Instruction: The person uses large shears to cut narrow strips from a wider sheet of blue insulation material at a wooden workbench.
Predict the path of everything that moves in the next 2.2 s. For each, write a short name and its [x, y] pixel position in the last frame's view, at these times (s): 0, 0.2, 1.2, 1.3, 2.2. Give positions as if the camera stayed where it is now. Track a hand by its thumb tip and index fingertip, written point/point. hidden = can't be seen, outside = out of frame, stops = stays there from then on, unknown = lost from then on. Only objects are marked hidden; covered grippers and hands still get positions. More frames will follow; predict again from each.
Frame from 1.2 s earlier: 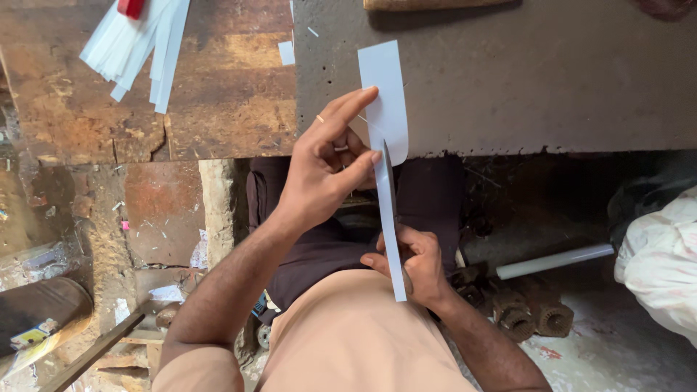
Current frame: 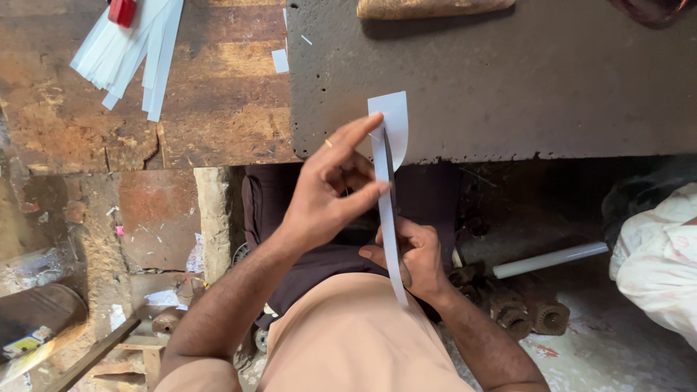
large metal shears: [393, 198] [396, 200] [381, 84] [374, 76] [416, 61]
narrow blue insulation strip: [384, 204] [390, 217] [368, 112] [362, 104] [182, 20]
wider blue insulation sheet: [395, 131] [398, 131] [372, 57] [344, 115] [344, 115]
left hand: [390, 186]/[384, 107] [388, 171]/[386, 98] [371, 81]/outside [372, 65]/outside [162, 20]/[151, 9]
right hand: [363, 251]/[381, 245] [363, 253]/[380, 245] [347, 155]/[368, 153] [340, 142]/[361, 140] [368, 117]/[376, 117]

